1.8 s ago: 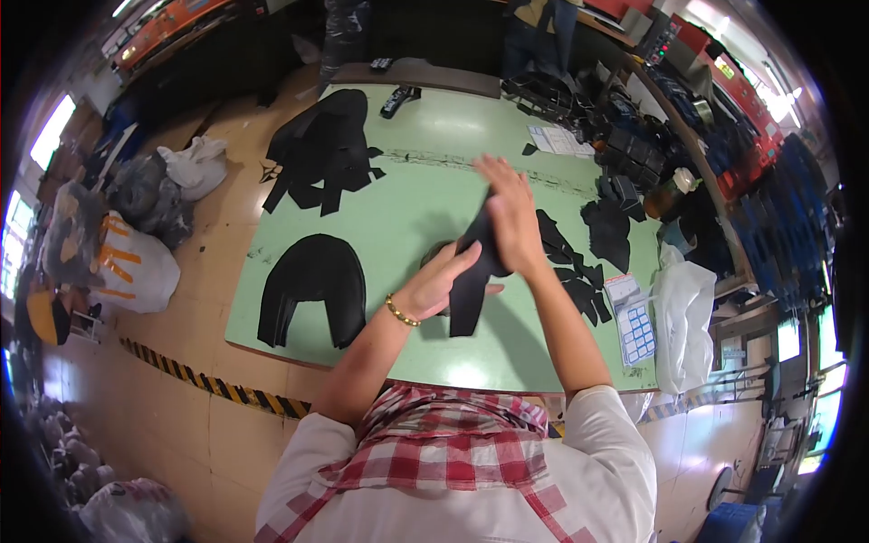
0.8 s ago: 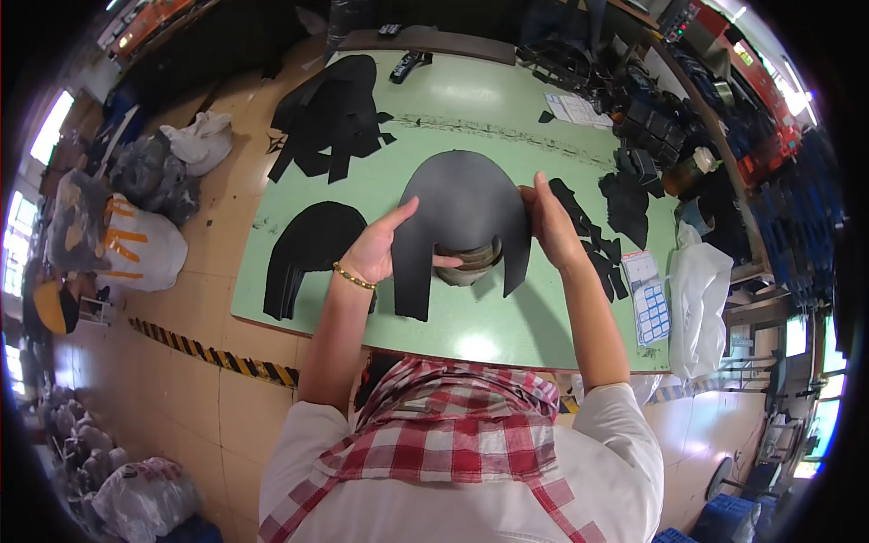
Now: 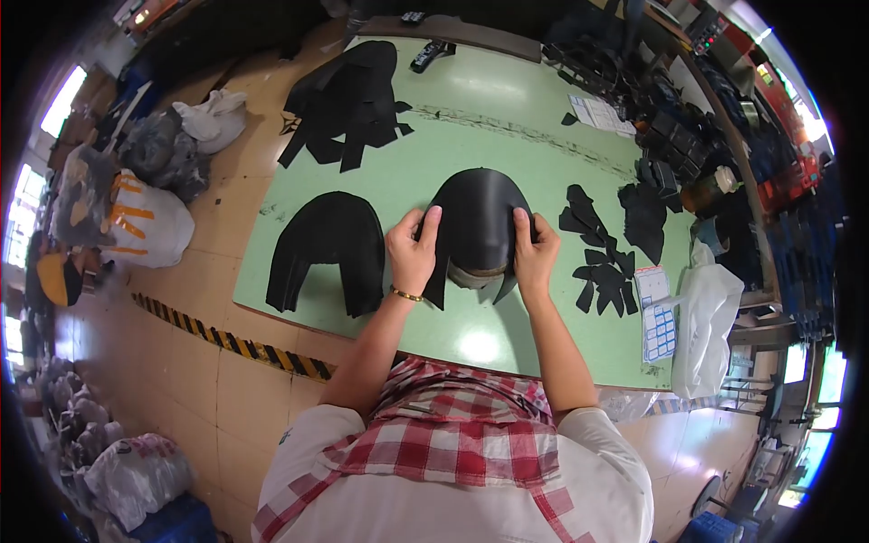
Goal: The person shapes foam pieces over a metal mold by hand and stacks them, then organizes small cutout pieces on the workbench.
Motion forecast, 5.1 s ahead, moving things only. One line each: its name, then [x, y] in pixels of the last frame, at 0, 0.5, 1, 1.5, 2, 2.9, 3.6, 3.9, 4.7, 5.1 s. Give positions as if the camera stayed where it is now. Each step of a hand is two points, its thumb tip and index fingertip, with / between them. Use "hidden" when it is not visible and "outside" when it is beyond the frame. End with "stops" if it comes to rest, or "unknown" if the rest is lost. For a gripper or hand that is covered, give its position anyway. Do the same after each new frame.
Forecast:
black U-shaped foam piece: [478, 223] [486, 248] [485, 261] [454, 297] [438, 299] [416, 295] [354, 84] stops
left hand: [436, 208]/[424, 232] [448, 227]/[436, 256] [428, 255]/[434, 284] [430, 276]/[430, 277] [414, 266]/[405, 278] [367, 262]/[362, 271] [254, 284]/[242, 274] [311, 282]/[274, 232] [311, 265]/[301, 209] [328, 276]/[319, 198]
right hand: [518, 208]/[527, 239] [525, 234]/[519, 260] [532, 258]/[523, 282] [488, 285]/[485, 303] [477, 304]/[480, 307] [443, 298]/[447, 299] [405, 77]/[417, 63] [352, 262]/[354, 199] [353, 270]/[362, 206] [339, 194]/[367, 181]

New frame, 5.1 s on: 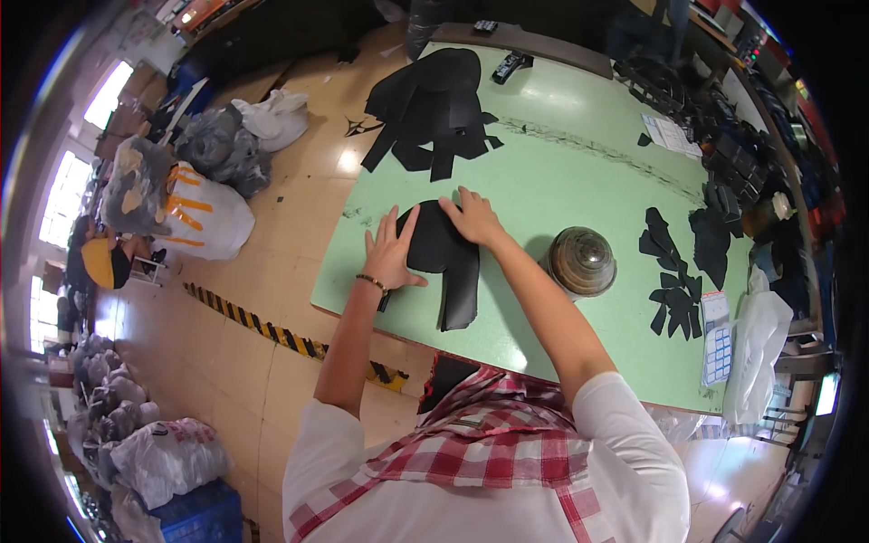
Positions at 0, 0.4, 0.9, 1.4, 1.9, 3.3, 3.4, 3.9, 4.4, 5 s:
left hand: [420, 286]/[416, 206] [423, 276]/[420, 196] [396, 280]/[372, 226] [397, 280]/[368, 228] [410, 275]/[367, 222] [415, 199]/[403, 213] [415, 199]/[404, 213] [414, 282]/[402, 267] [401, 416]/[394, 415] [405, 407]/[399, 407]
right hand: [436, 203]/[460, 192] [431, 205]/[454, 207] [453, 283]/[484, 253] [459, 303]/[484, 254] [555, 247]/[577, 240] [562, 239]/[576, 238] [562, 238]/[577, 242] [561, 239]/[572, 237] [560, 239]/[573, 234] [555, 245]/[573, 237]

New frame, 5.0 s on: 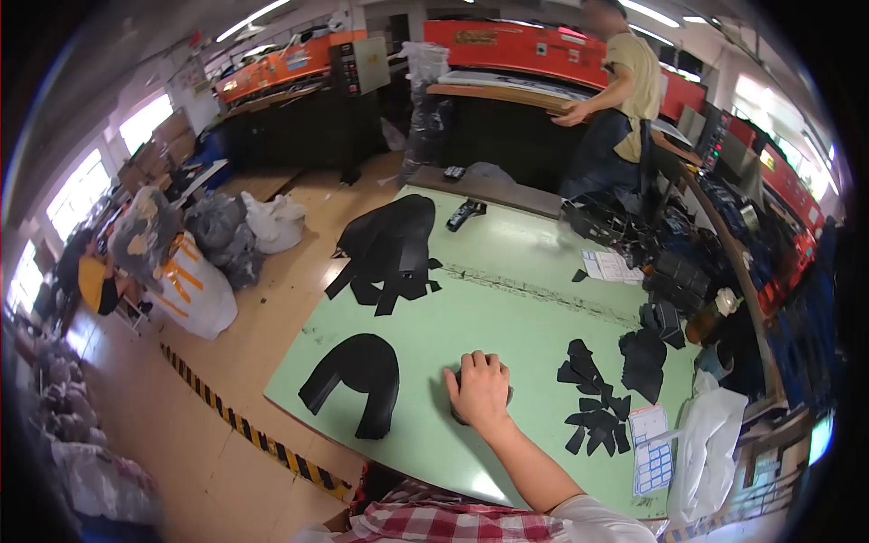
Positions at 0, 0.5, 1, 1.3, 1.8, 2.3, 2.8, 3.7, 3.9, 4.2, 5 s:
small black triangular cutout: [580, 276] [580, 276] [580, 276] [580, 276] [580, 276] [580, 276] [572, 289] [546, 373] hidden hidden hidden
small black triangular cutout: hidden [573, 305] [573, 305] [573, 305] [573, 305] [565, 296] [562, 300] [533, 364] hidden hidden hidden
small overlapping black cutouts: hidden [544, 338] [544, 338] [544, 338] [544, 338] [544, 338] [544, 338] [529, 377] [555, 375] stops
small black triangular cutout: hidden [509, 381] [509, 381] [509, 381] [509, 381] [509, 381] [509, 381] [517, 398] [539, 392] stops
small black triangular cutout: hidden [525, 440] [525, 440] [525, 440] [525, 440] [525, 440] [525, 440] [525, 440] [525, 440] [564, 427] [563, 419]
left hand: [328, 499]/[325, 499] [328, 479]/[325, 479] [334, 462]/[333, 460] [342, 481]/[342, 479] [371, 455]/[382, 448] [486, 413]/[490, 401] [480, 402]/[487, 395] stops
right hand: [449, 374]/[468, 368] [451, 371]/[472, 368] [450, 364]/[471, 369] [452, 366]/[472, 370] [428, 380]/[452, 379] [564, 295]/[568, 289] [552, 298]/[563, 287] [511, 396]/[512, 375] [516, 435]/[521, 414] [572, 438]/[579, 428] [600, 429]/[609, 418]

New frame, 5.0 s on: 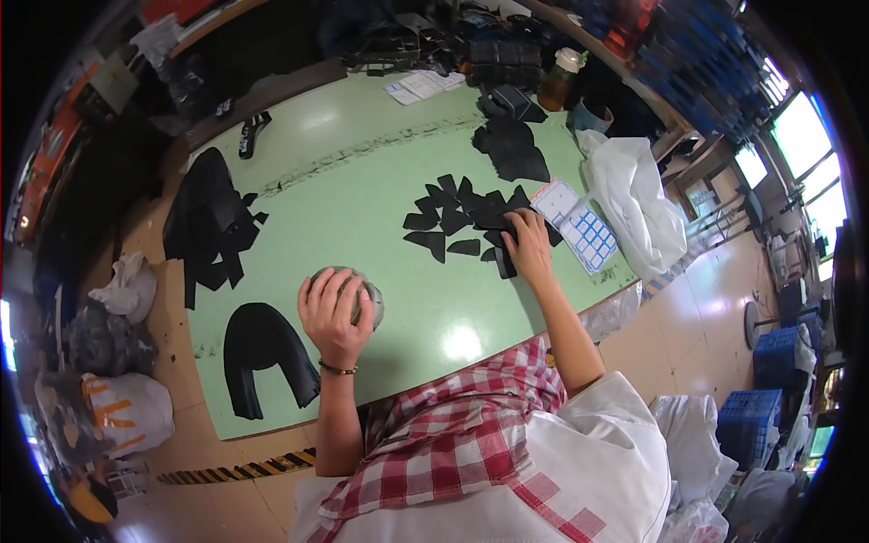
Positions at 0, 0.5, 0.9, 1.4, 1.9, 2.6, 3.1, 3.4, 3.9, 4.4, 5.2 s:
elongated black foam cutout: [500, 219] [498, 201] [504, 185] [436, 252] [435, 312] [502, 97] [498, 98] [510, 100] [510, 100] hidden hidden
right hand: [508, 234]/[509, 218] [530, 186]/[530, 187] [517, 176]/[516, 161] [454, 232]/[443, 225] [443, 283]/[433, 279] [508, 120]/[500, 117] [496, 115]/[484, 101] [443, 207]/[433, 165] [428, 220]/[415, 206] [312, 269]/[304, 254] [303, 277]/[303, 275]

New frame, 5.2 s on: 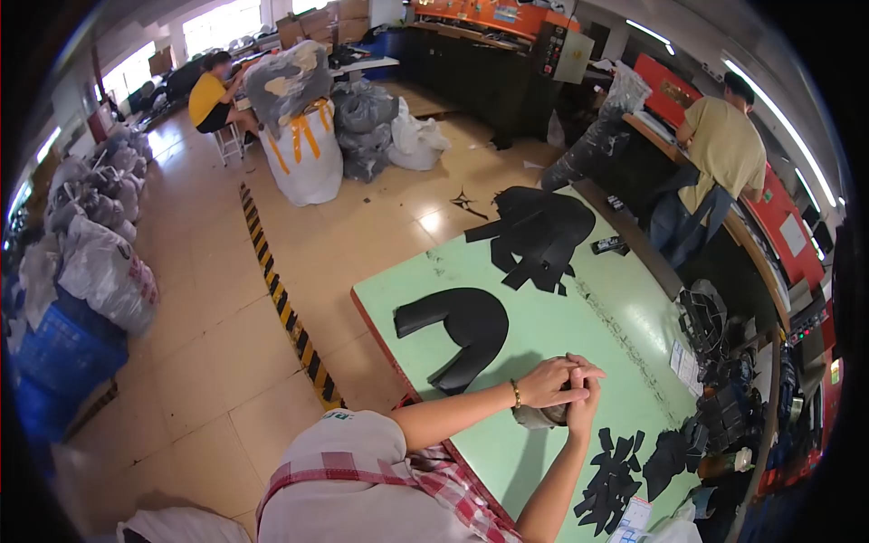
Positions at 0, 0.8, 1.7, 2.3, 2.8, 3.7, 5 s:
right hand: [576, 370]/[569, 365] [575, 371]/[571, 362] [575, 372]/[571, 363] [572, 374]/[567, 370] [573, 376]/[573, 367] [602, 383]/[578, 368] [594, 381]/[576, 370]

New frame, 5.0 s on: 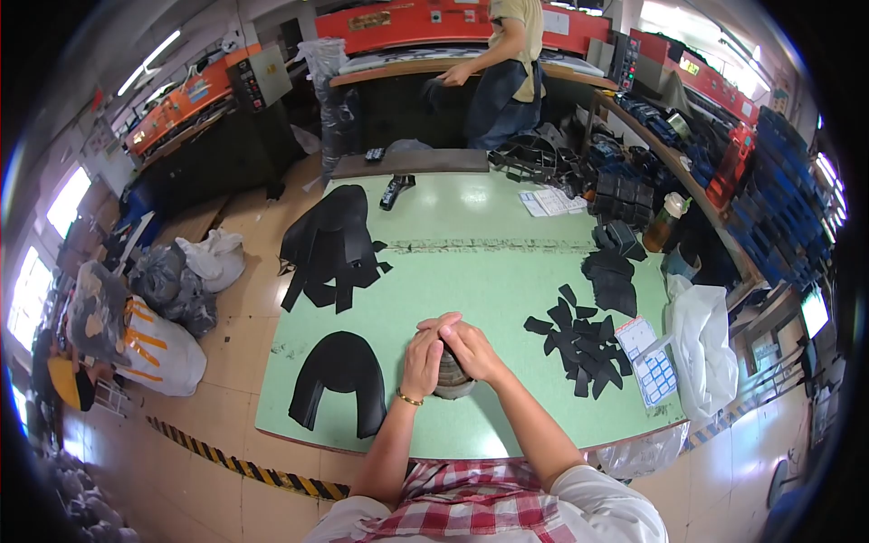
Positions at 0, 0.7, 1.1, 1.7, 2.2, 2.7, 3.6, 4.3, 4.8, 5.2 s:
black U-shaped foam piece: [434, 92] [434, 92] [440, 259] [430, 286] [437, 232] [478, 303] [439, 287] [430, 331] [448, 357] [435, 365]
black U-shaped foam piece: hidden [444, 264] [441, 264] [433, 292] [434, 236] [479, 305] hidden [456, 299] stops
left hand: [437, 340]/[454, 318] [441, 339]/[450, 313] [449, 343]/[450, 323] [449, 343]/[448, 321] [446, 341]/[448, 327] [446, 341]/[450, 326] [348, 306]/[398, 299] [396, 331]/[390, 354] [421, 352]/[419, 376] [403, 360]/[405, 377]
right hand: [444, 327]/[427, 330] [443, 327]/[426, 321] [455, 259]/[470, 231] [452, 274]/[452, 253] [477, 240]/[464, 226] [521, 316]/[502, 288] [479, 267]/[472, 271] [466, 314]/[483, 334] [486, 348]/[487, 369] [488, 360]/[485, 381]

